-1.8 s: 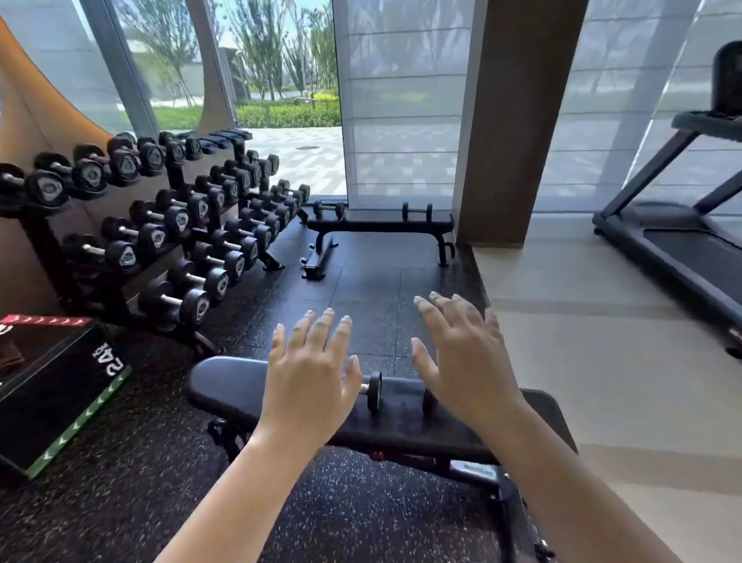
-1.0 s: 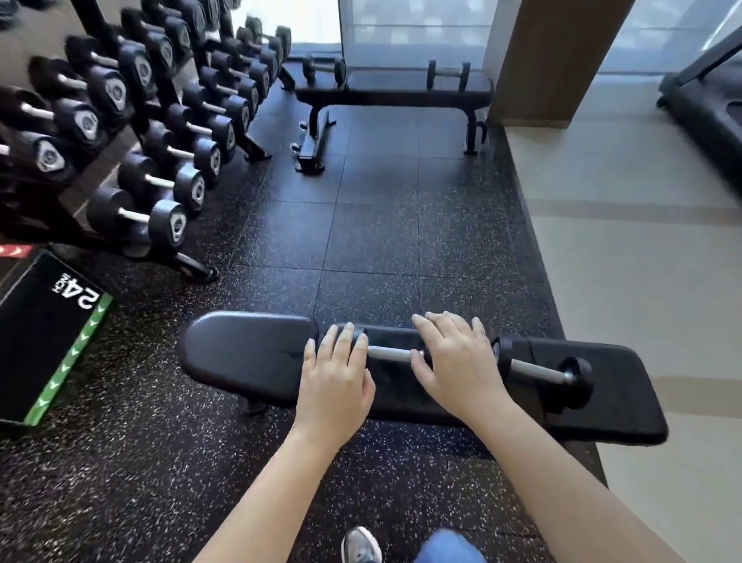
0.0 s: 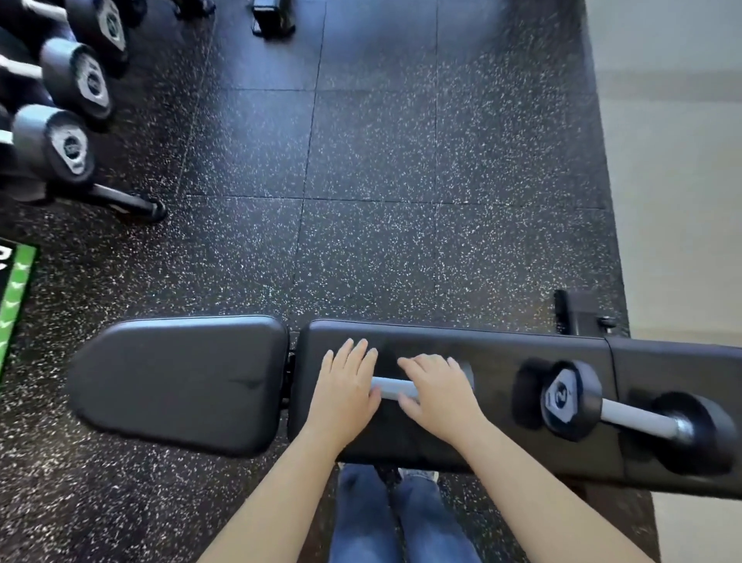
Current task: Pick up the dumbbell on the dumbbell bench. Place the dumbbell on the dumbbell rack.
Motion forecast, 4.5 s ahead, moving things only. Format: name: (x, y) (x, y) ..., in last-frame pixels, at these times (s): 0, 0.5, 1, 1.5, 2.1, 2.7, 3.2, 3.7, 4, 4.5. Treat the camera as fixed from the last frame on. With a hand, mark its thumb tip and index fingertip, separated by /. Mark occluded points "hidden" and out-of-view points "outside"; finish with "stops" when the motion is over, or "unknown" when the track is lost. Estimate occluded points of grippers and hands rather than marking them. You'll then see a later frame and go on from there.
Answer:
small black 2 kg dumbbell: (408, 389) (405, 391) (410, 401) (382, 437) outside hidden outside outside outside outside
left hand: (370, 402)/(368, 361) (365, 389)/(361, 355) (350, 385)/(352, 355) (265, 455)/(262, 386) unknown
right hand: (401, 400)/(405, 379) (376, 393)/(372, 364) (371, 402)/(368, 377) (322, 462)/(311, 410) outside unknown

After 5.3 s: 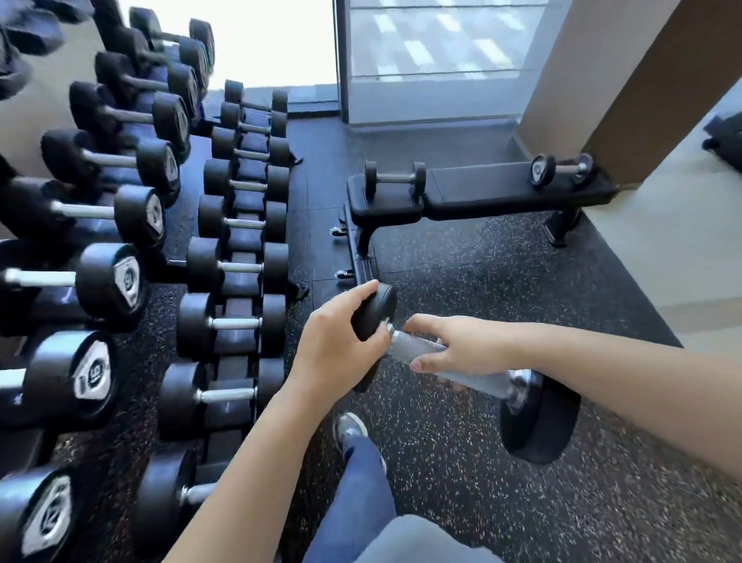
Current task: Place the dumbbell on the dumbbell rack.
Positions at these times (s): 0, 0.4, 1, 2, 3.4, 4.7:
small black 2 kg dumbbell: (450, 362) (387, 200) (343, 97) (237, 48) (119, 11) outside
left hand: (386, 323)/(377, 277) (333, 159)/(325, 128) (302, 62)/(290, 42) (188, 11)/outside outside outside
right hand: (405, 364)/(397, 332) (350, 192)/(346, 181) (318, 89)/(312, 88) (209, 37)/(204, 40) outside outside

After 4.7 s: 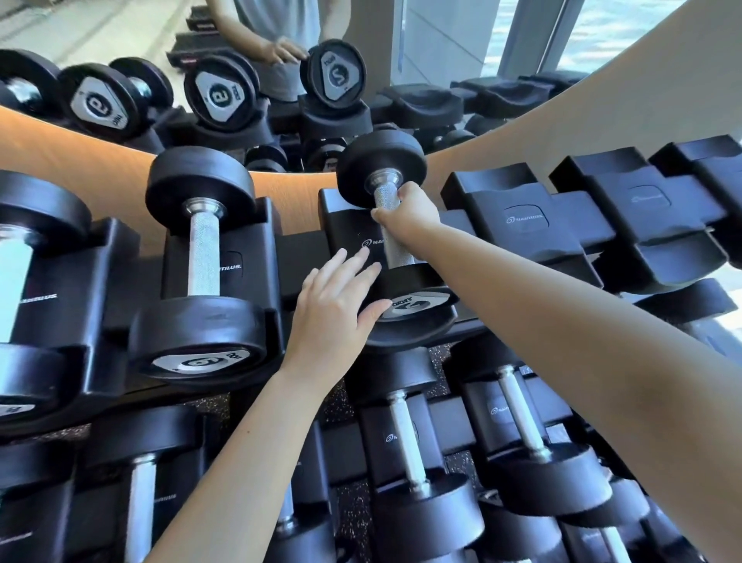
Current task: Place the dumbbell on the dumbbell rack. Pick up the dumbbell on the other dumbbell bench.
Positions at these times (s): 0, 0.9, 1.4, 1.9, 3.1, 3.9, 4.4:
small black 2 kg dumbbell: (397, 238) (387, 226) (385, 229) (385, 229) (385, 229) hidden hidden
left hand: (387, 298)/(374, 268) (385, 298)/(365, 268) (386, 346)/(367, 306) (306, 516)/(300, 450) outside unknown
right hand: (374, 206)/(397, 193) (390, 241)/(398, 217) (420, 323)/(427, 283) (363, 514)/(384, 447) outside unknown

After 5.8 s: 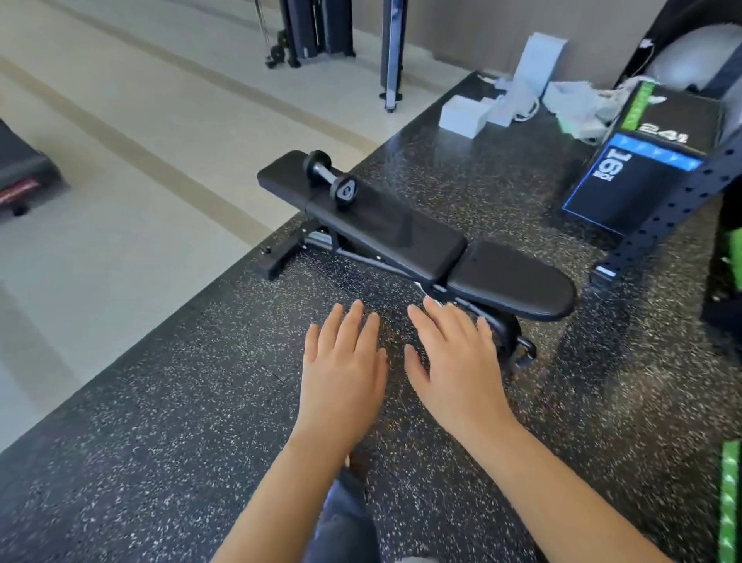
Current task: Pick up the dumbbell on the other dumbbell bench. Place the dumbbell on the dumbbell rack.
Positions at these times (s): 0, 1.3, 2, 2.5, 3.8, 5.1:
small black 2 kg dumbbell: (330, 178) (330, 178) (330, 178) (330, 178) (335, 139) (313, 129)
left hand: (379, 350)/(370, 324) (305, 104)/(307, 93) (298, 150)/(305, 140) (311, 166)/(316, 155) (318, 121)/(323, 106) (324, 78)/(347, 76)
right hand: (411, 350)/(417, 312) (332, 105)/(335, 89) (319, 154)/(328, 146) (321, 176)/(330, 172) (326, 139)/(328, 137) (316, 117)/(342, 118)

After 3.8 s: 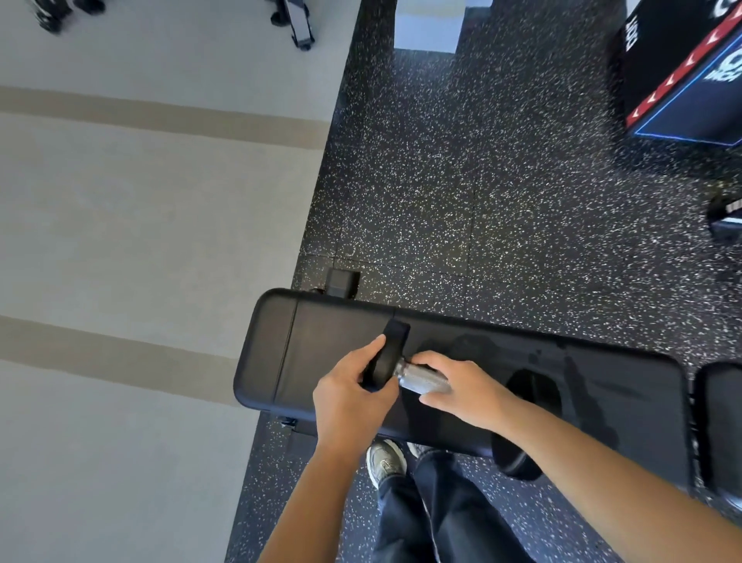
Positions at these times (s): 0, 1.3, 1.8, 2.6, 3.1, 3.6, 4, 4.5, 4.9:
small black 2 kg dumbbell: (454, 392) outside hidden hidden hidden hidden hidden hidden hidden
right hand: (423, 393)/(407, 360) outside unknown

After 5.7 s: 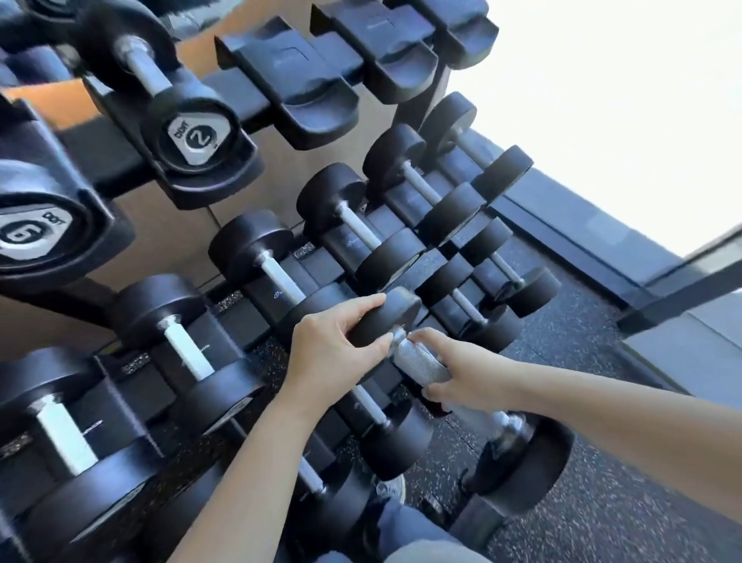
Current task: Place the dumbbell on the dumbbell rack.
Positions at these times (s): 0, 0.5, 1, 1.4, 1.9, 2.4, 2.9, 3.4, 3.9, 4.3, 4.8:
small black 2 kg dumbbell: (452, 389) (418, 404) (427, 444) (522, 369) (597, 254) (542, 225) (441, 151) (350, 60) (307, 44) (297, 43) (287, 46)
left hand: (393, 337)/(385, 296) (355, 358)/(349, 316) (375, 384)/(374, 344) (483, 316)/(482, 282) (560, 220)/(550, 195) (503, 187)/(496, 162) (440, 117)/(405, 87) (391, 66)/(351, 54) (331, 70)/(301, 57) (317, 92)/(291, 65) (305, 87)/(279, 65)
right hand: (422, 388)/(404, 337) (391, 404)/(373, 356) (398, 437)/(388, 380) (490, 368)/(474, 325) (570, 263)/(543, 237) (517, 231)/(495, 209) (418, 139)/(410, 117) (330, 48)/(333, 32) (287, 36)/(291, 18) (278, 33)/(280, 12) (269, 34)/(272, 11)

